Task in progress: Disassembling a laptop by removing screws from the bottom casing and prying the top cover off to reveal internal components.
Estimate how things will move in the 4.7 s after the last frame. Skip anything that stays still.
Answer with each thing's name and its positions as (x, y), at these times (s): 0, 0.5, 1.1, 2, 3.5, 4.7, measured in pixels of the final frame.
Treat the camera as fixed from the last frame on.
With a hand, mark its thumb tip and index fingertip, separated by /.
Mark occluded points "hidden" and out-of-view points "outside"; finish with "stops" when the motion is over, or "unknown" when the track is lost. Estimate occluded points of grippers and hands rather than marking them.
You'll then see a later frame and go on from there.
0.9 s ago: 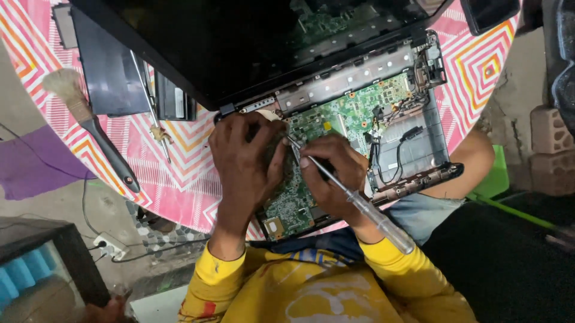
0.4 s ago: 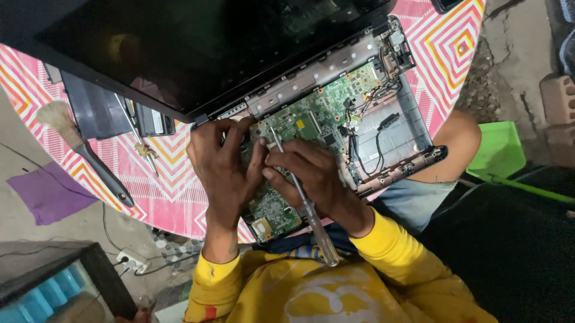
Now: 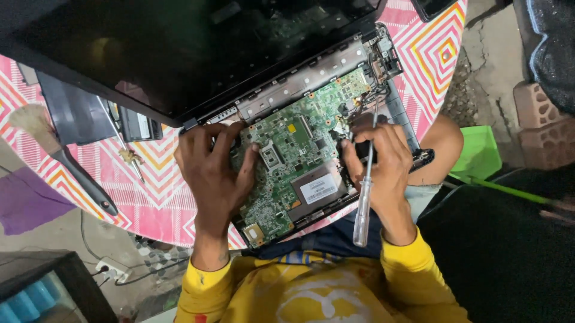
clear-handled screwdriver: (367, 175) (358, 214) (346, 215) (384, 206) (381, 196) (370, 195)
thin black cable with connector: (347, 136) (337, 159) (326, 161) (289, 160) (159, 223) hidden
left hand: (254, 143)/(242, 125) (276, 177)/(269, 152) (291, 174)/(293, 164) (252, 187)/(249, 174) (101, 206)/(94, 201) (247, 221)/(249, 222)
right hand: (347, 140)/(360, 144) (324, 178)/(337, 187) (310, 193)/(321, 194) (363, 173)/(370, 175) (347, 155)/(357, 161) (334, 165)/(343, 162)

